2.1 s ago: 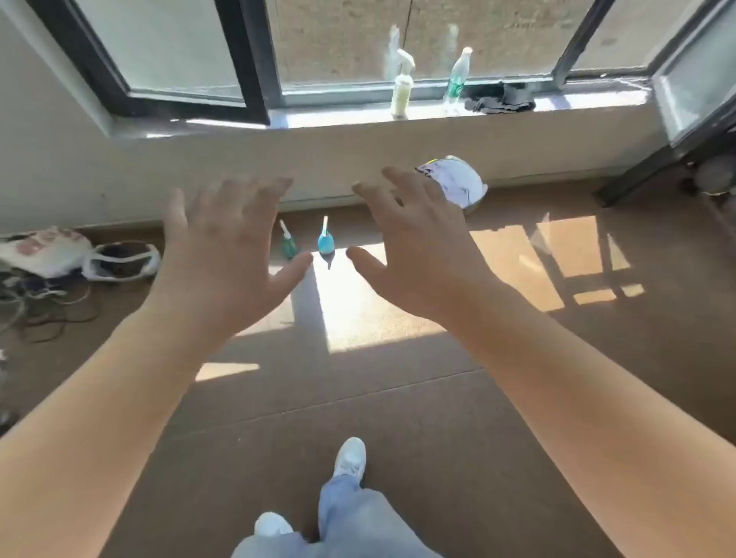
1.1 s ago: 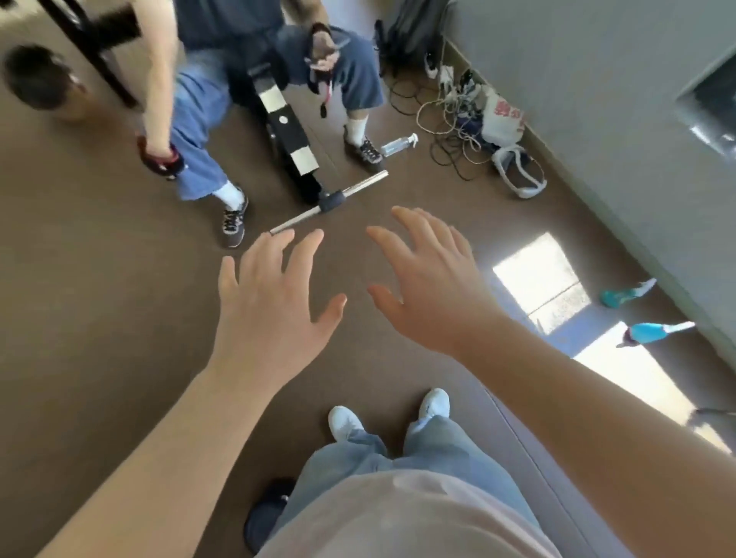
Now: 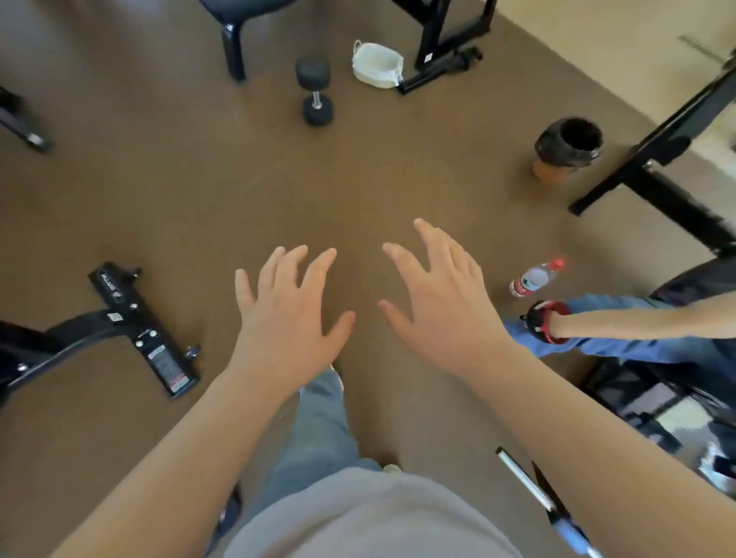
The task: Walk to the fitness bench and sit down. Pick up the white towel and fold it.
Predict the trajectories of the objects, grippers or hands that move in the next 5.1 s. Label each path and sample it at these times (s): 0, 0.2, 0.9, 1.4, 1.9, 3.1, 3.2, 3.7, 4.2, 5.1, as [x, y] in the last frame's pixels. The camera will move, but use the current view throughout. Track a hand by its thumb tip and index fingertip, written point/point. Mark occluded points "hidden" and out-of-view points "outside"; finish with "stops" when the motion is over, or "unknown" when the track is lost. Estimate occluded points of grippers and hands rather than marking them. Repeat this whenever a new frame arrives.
left hand: [352, 310]/[327, 247] [312, 190]/[293, 140] outside outside outside outside outside outside outside outside
right hand: [383, 303]/[393, 247] [344, 186]/[354, 140] outside outside outside outside outside outside outside outside

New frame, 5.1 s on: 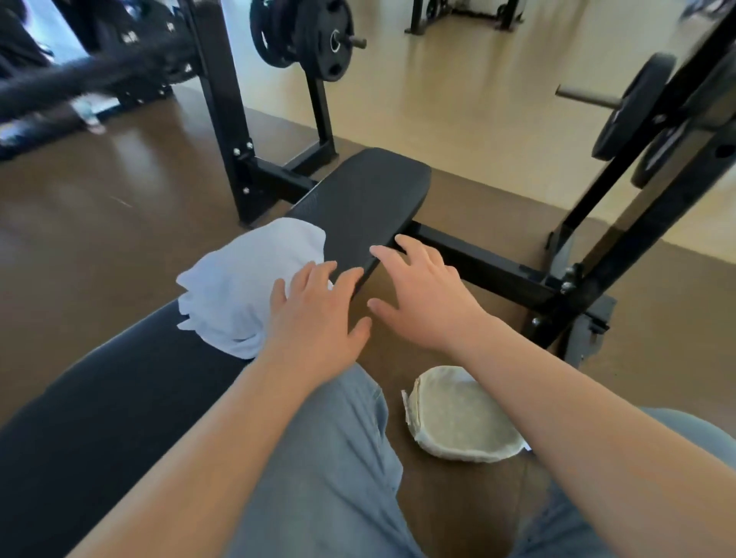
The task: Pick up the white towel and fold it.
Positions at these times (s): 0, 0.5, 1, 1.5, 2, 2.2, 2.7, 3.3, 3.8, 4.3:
small white towel: [253, 276] [253, 276] [283, 255] [281, 262] [296, 264] [292, 258] [301, 246] [293, 217] [316, 194] [350, 155]
left hand: [371, 309]/[358, 259] [284, 306]/[276, 271] [275, 285]/[267, 237] [278, 274]/[280, 257] [274, 282]/[274, 278] [274, 255]/[274, 263] [257, 253]/[257, 239] [279, 197]/[276, 151] [319, 194]/[292, 157] [320, 156]/[319, 157]
right hand: [368, 295]/[372, 239] [273, 298]/[282, 230] [318, 227]/[308, 223] [292, 274]/[287, 246] [300, 294]/[302, 236] [289, 267]/[298, 229] [338, 211]/[317, 194] [289, 196]/[282, 138] [325, 151]/[309, 139] [390, 133]/[387, 82]

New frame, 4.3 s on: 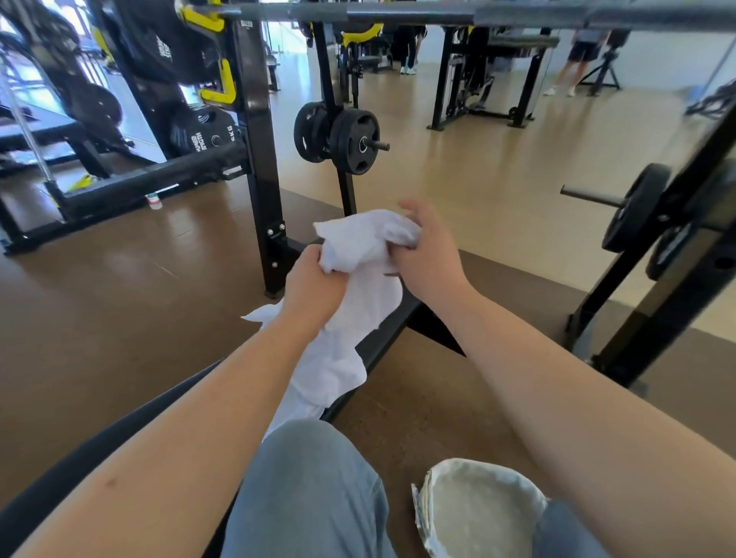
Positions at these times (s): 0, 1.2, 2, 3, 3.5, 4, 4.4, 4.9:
small white towel: [366, 253] [522, 402] [547, 416] [517, 424] [514, 427] [520, 413] [512, 407] [536, 405]
left hand: [337, 261]/[337, 260] [501, 348]/[506, 357] [537, 407]/[548, 379] [532, 376]/[538, 377] [542, 380]/[549, 384] [536, 365]/[540, 369] [525, 367]/[519, 354] [508, 358]/[512, 343]
right hand: [398, 246]/[397, 206] [512, 427]/[525, 354] [553, 381]/[544, 359] [550, 413]/[534, 378] [550, 393]/[533, 372] [535, 382]/[532, 377] [535, 367]/[531, 371] [559, 354]/[553, 363]

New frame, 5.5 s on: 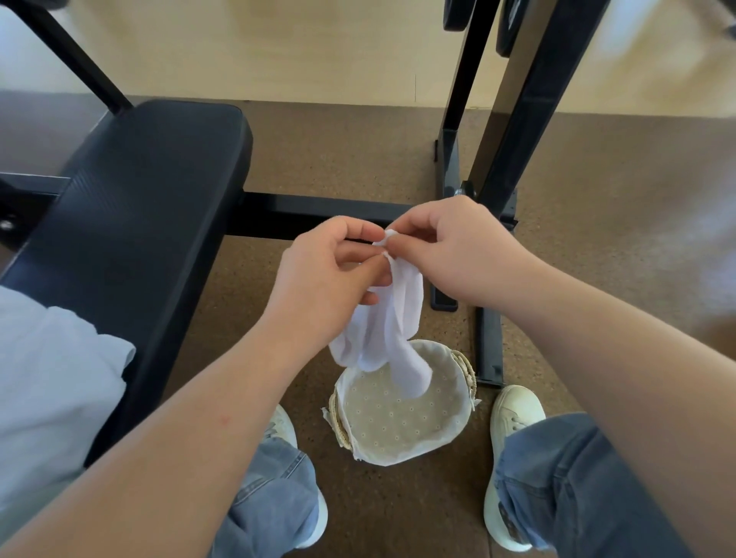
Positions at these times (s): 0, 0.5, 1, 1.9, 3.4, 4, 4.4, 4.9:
small white towel: [385, 318] [389, 305] [386, 316] [367, 307] [375, 313] [378, 329] [372, 299] [370, 301]
left hand: [385, 254]/[382, 232] [378, 249]/[392, 232] [382, 246]/[383, 227] [363, 226]/[372, 236] [333, 210]/[344, 210] [307, 205]/[315, 206] [333, 206]/[344, 211] [345, 210]/[356, 215]
right hand: [385, 231]/[374, 240] [387, 235]/[383, 241] [388, 240]/[375, 241] [376, 278]/[373, 250] [388, 315]/[400, 316] [392, 333]/[377, 324] [396, 306]/[420, 302] [392, 283]/[384, 281]

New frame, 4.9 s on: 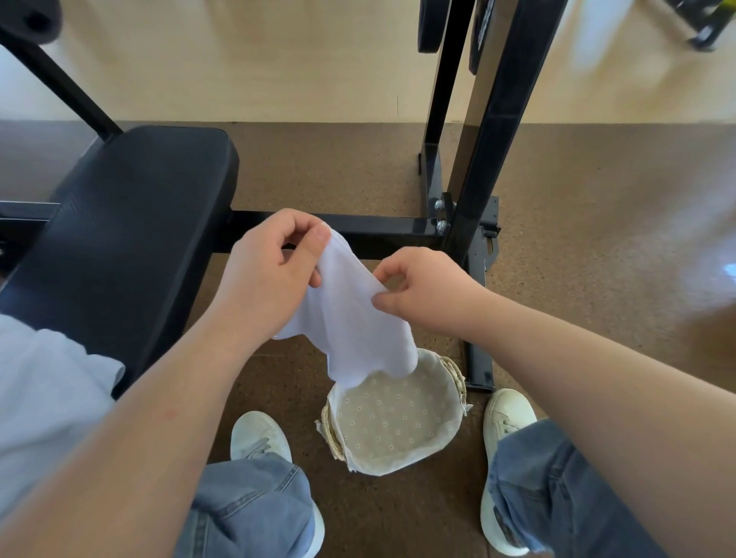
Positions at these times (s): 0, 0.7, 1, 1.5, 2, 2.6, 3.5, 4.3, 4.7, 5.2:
small white towel: [350, 311] [347, 318] [343, 310] [389, 352] [365, 354] [369, 340] [366, 328] [365, 330] [360, 329] [381, 288]
left hand: [321, 225]/[332, 230] [302, 222]/[311, 225] [271, 219]/[277, 220] [372, 299]/[368, 254] [371, 321]/[369, 328] [340, 299]/[339, 305] [327, 290]/[327, 296] [330, 292]/[328, 297] [327, 291]/[325, 297] [307, 255]/[303, 249]
right hand: [371, 293]/[364, 291] [368, 315]/[380, 318] [396, 335]/[421, 335] [408, 321]/[418, 318] [397, 353]/[395, 346] [410, 334]/[429, 325] [401, 291]/[400, 292] [403, 281]/[387, 256] [406, 284]/[404, 284] [480, 247]/[482, 263]

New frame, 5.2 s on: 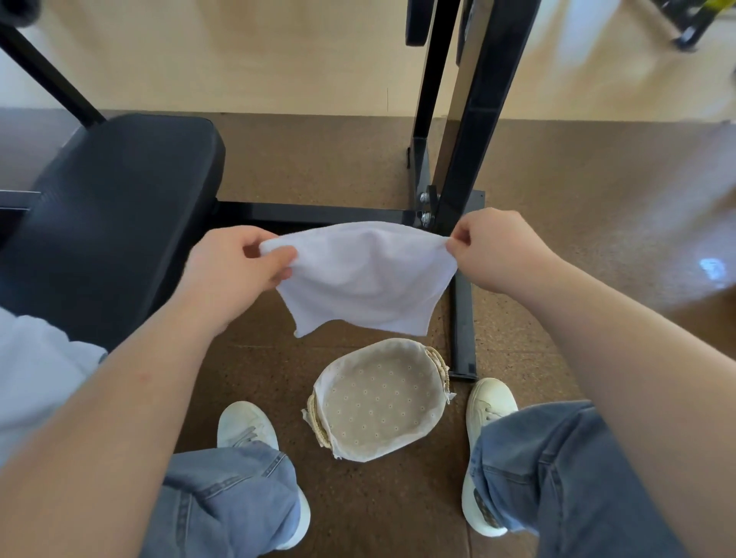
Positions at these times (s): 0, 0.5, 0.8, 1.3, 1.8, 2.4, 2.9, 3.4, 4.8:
small white towel: [362, 276] [362, 285] [363, 291] [363, 307] [346, 299] [349, 310] [349, 290] [353, 306] [348, 288]
left hand: [290, 243]/[286, 237] [270, 231]/[265, 246] [291, 225]/[296, 236] [355, 253]/[358, 259] [336, 248]/[346, 251] [329, 254]/[342, 255] [287, 233]/[278, 235] [307, 272]/[316, 253] [326, 225]/[339, 218]
right hand: [458, 237]/[461, 253] [469, 244]/[473, 262] [411, 221]/[408, 244] [362, 242]/[370, 260] [342, 246]/[339, 250] [334, 248]/[335, 256] [369, 239]/[363, 239] [394, 255]/[390, 258] [405, 216]/[397, 221]

